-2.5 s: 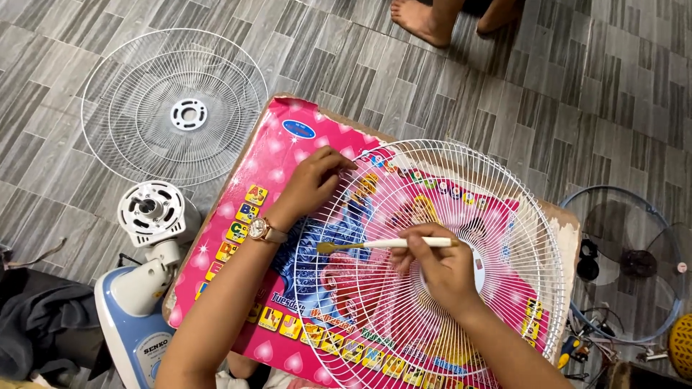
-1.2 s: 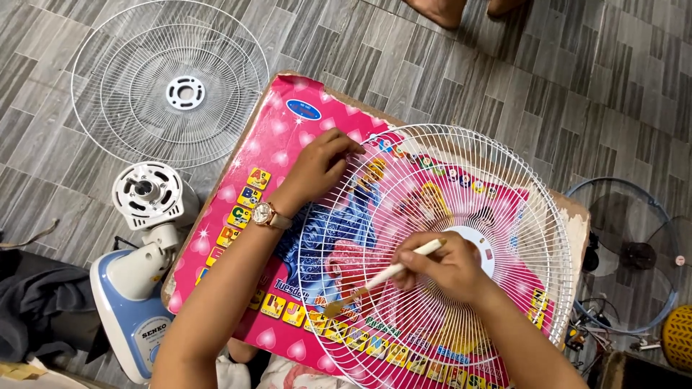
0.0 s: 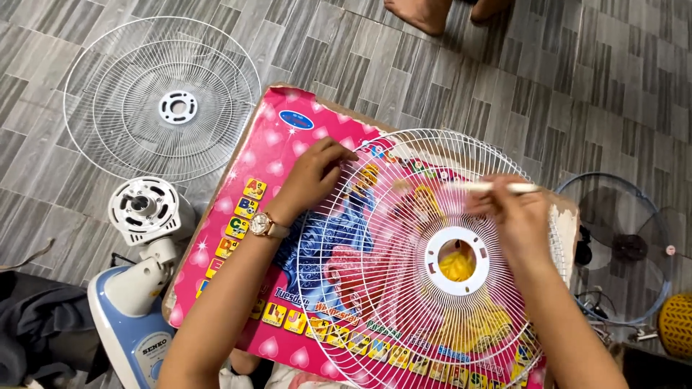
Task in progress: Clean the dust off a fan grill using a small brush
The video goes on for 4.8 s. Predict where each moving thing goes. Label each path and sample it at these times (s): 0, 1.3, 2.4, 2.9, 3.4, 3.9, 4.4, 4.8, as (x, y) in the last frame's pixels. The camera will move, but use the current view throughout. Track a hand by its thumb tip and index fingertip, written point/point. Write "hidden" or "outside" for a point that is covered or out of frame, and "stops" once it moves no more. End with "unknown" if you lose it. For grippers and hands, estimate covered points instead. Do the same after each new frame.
white-handled small brush: (470, 187) (489, 239) (484, 301) (474, 319) (463, 338) (458, 307) (466, 316) (489, 316)
white wire fan grill with deep rim: (435, 259) (437, 257) (427, 245) (432, 246) (439, 244) (446, 252) (453, 257) (450, 261)
left hand: (337, 171)/(353, 161) (333, 169)/(352, 159) (337, 164)/(353, 156) (341, 161)/(355, 153) (388, 311)/(386, 274) (402, 343)/(370, 294) (382, 359)/(350, 306) (373, 359)/(355, 318)
right hand: (494, 186)/(481, 188) (524, 232)/(511, 230) (487, 299)/(495, 300) (505, 335)/(507, 339) (478, 351)/(474, 344) (473, 308)/(466, 306) (486, 315)/(480, 310) (505, 316)/(504, 313)

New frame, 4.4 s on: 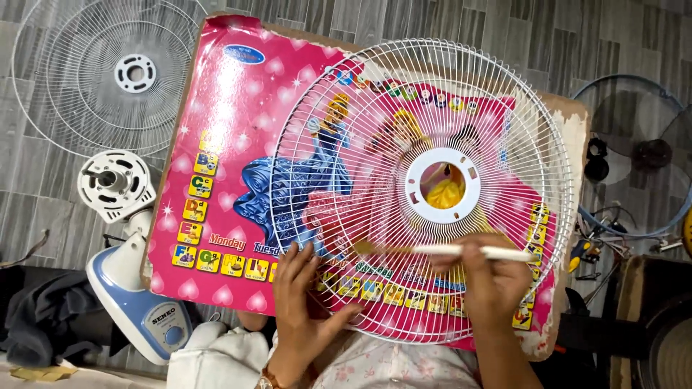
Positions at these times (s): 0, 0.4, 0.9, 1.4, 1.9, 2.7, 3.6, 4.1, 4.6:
white-handled small brush: (446, 250) (475, 246) (431, 305) (447, 303) (506, 278) (529, 300) (576, 290) (574, 267) (582, 284)
white wire fan grill with deep rim: (427, 188) (425, 193) (422, 187) (425, 189) (423, 188) (419, 187) (412, 186) stops
left hand: (363, 307)/(318, 259) (352, 308)/(326, 270) (340, 303)/(328, 291) (342, 317)/(332, 298) (341, 321)/(333, 299) (328, 310)/(329, 295) (380, 343)/(380, 326) (381, 331)/(385, 325) (383, 333)/(385, 327)
right hand: (467, 245)/(461, 240) (492, 243)/(491, 240) (476, 307)/(461, 302) (465, 304)/(460, 298) (517, 288)/(515, 283) (546, 306)/(554, 297) (607, 287)/(598, 284) (595, 259)/(582, 259) (602, 278)/(594, 278)

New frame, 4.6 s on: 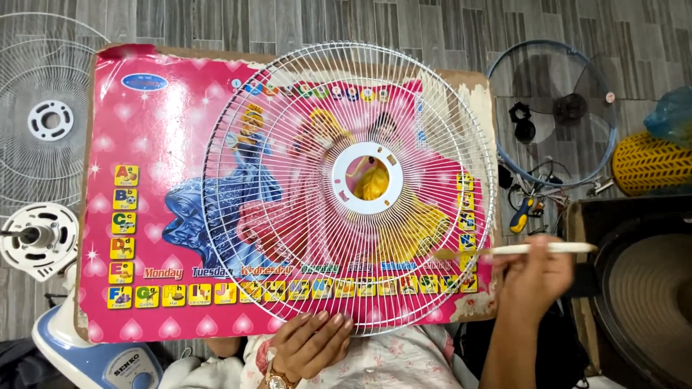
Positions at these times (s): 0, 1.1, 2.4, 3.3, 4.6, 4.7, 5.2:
white-handled small brush: (519, 250) (423, 278) (369, 289) (458, 287) (548, 235) (528, 234) (511, 215)
white wire fan grill with deep rim: (354, 186) (360, 190) (365, 202) (374, 198) (369, 203) (368, 202) (352, 194)
left hand: (351, 332)/(350, 326) (313, 342)/(311, 317) (323, 333)/(311, 329) (230, 304)/(199, 292) (328, 326)/(315, 327) (327, 330)/(317, 321) (312, 333)/(308, 302)
right hand: (534, 241)/(528, 242) (438, 272)/(457, 271) (385, 284)/(379, 278) (478, 279)/(472, 276) (567, 259)/(565, 237) (534, 258)/(535, 236) (509, 240)/(522, 219)

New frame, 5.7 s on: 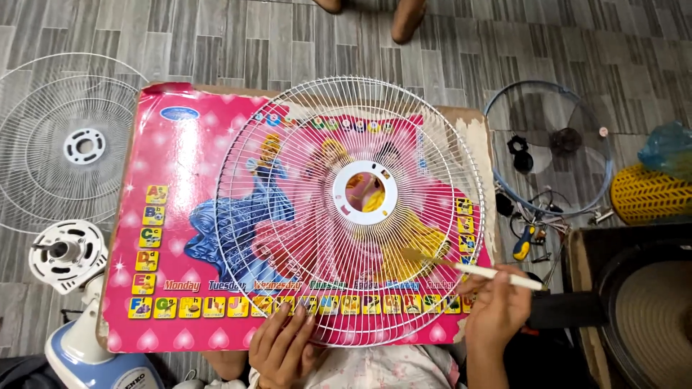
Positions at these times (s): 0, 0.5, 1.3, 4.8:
white-handled small brush: (472, 269) (443, 267) (446, 262) hidden
right hand: (493, 276)/(493, 266) (469, 275)/(470, 267) (475, 268)/(472, 260) unknown

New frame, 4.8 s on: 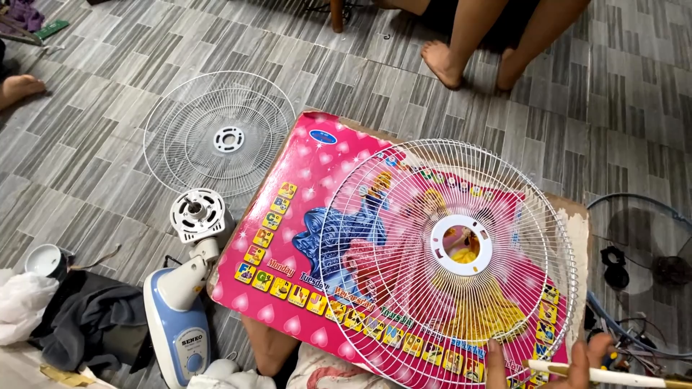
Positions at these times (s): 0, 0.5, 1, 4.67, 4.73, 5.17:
white-handled small brush: hidden (619, 353) (632, 362) (567, 355) (586, 354) (556, 343)
white wire fan grill with deep rim: hidden (451, 262) (453, 263) (434, 252) stops

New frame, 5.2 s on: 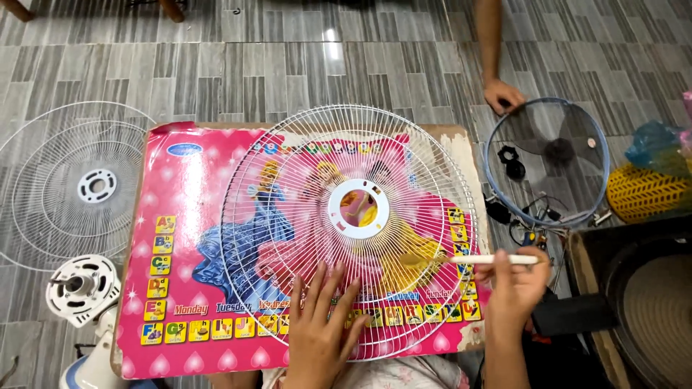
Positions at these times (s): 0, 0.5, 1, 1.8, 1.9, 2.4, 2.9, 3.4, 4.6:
white-handled small brush: (470, 259) (454, 279) (436, 304) (488, 255) (486, 253) (477, 258) (410, 281) (444, 243) (438, 218)
left hand: (371, 317)/(358, 281) (364, 314)/(358, 280) (357, 311)/(357, 280) (356, 321)/(354, 300) (355, 323)/(353, 303) (351, 327)/(354, 311) (351, 327)/(352, 312) (349, 326)/(352, 311) (355, 330)/(355, 317)
right hand: (491, 261)/(514, 252) (483, 271)/(498, 263) (471, 283)/(485, 277) (519, 255)/(521, 247) (520, 257)/(516, 252) (513, 260)/(508, 257) (427, 293)/(440, 297) (472, 240)/(467, 241) (452, 229)/(464, 239)

